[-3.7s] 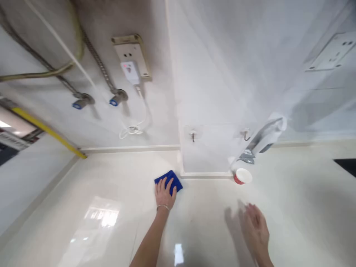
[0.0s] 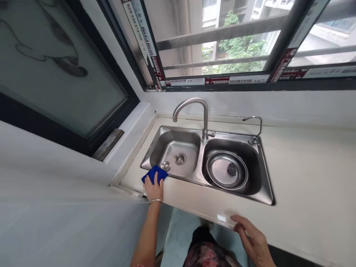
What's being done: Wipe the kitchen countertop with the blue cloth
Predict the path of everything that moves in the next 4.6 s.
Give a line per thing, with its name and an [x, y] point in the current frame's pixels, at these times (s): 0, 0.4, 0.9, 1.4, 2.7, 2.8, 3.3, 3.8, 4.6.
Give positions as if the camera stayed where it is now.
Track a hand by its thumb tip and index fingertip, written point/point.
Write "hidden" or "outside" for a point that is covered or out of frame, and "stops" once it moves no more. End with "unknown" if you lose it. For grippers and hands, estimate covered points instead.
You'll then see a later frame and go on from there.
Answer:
blue cloth: [155, 176] [132, 174] [140, 175] [202, 192] [299, 201] [293, 184] [279, 148] [327, 247] [296, 164]
left hand: [161, 180]/[156, 173] [140, 169]/[131, 170] [149, 170]/[139, 170] [209, 202]/[208, 189] [294, 210]/[312, 204] [290, 194]/[304, 187] [281, 159]/[287, 152] [311, 252]/[349, 264] [311, 179]/[302, 166]

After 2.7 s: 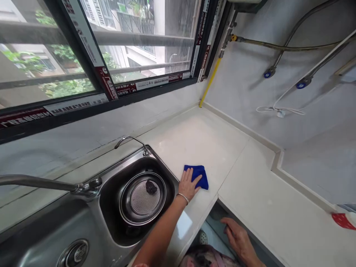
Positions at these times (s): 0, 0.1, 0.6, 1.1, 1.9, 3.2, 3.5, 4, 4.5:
blue cloth: [196, 177] [188, 168] [167, 151] [217, 190] [180, 156] [272, 210] [293, 239] [322, 237] [275, 179]
left hand: [198, 186]/[200, 174] [191, 178]/[192, 167] [173, 158]/[172, 150] [217, 203]/[225, 192] [190, 160]/[183, 153] [236, 151]/[232, 146] stops
right hand: [228, 228]/[220, 223] [225, 228]/[217, 224] [221, 231]/[212, 226] [225, 216]/[217, 203] [251, 224]/[246, 210] [268, 204]/[273, 198] [297, 234]/[300, 231] [322, 224]/[335, 233] [269, 170]/[278, 170]

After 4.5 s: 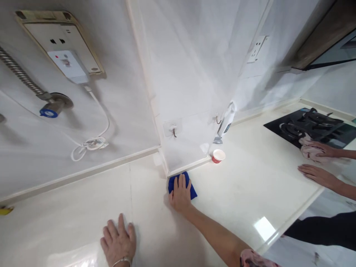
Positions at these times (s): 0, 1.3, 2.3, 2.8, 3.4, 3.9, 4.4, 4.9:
blue cloth: [182, 187] [221, 222] [243, 207] [223, 184] [208, 175] [203, 177] [164, 200] [170, 215]
right hand: [171, 192]/[176, 178] [243, 218]/[237, 210] [239, 209]/[238, 195] [218, 181]/[226, 174] [202, 176]/[206, 165] [196, 174]/[203, 165] [156, 211]/[154, 193] [163, 228]/[159, 206]

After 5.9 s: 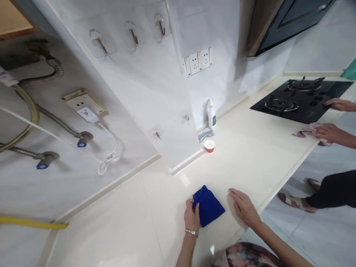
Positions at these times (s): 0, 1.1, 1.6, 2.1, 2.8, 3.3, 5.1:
blue cloth: [208, 205] [159, 177] [157, 167] [162, 178] [174, 221] [173, 225] [155, 172]
left hand: [194, 203]/[192, 201] [165, 178]/[163, 172] [162, 164]/[160, 160] [167, 178]/[165, 171] [171, 244]/[184, 226] [187, 224]/[180, 212] [162, 168]/[160, 164]

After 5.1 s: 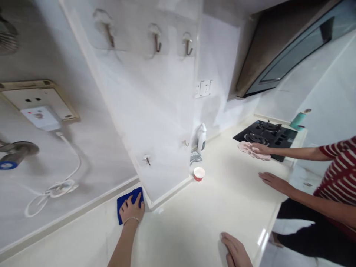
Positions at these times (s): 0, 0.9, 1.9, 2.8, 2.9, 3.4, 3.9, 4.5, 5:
blue cloth: [130, 205] outside [207, 265] [255, 232] [254, 221] [191, 238] outside [247, 234] [223, 208]
left hand: [141, 200]/[139, 193] [205, 264]/[199, 241] [180, 256]/[179, 240] outside stops
right hand: [230, 253]/[221, 239] [233, 255]/[222, 241] [210, 241]/[212, 242] [239, 231]/[235, 215] [240, 214]/[241, 201] [173, 249]/[175, 223] outside/[203, 241] [240, 231]/[232, 215] [219, 204]/[220, 192]

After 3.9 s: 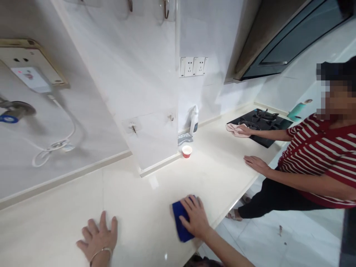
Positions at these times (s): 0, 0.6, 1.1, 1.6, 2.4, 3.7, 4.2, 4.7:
blue cloth: [186, 219] [213, 197] [199, 178] [173, 171] [156, 191] [183, 210] [189, 207] [189, 207]
right hand: [179, 217]/[179, 201] [211, 197]/[207, 185] [198, 176]/[201, 168] [173, 171]/[175, 162] [155, 197]/[151, 185] [180, 220]/[175, 208] [201, 167]/[205, 152] [200, 155]/[200, 139]

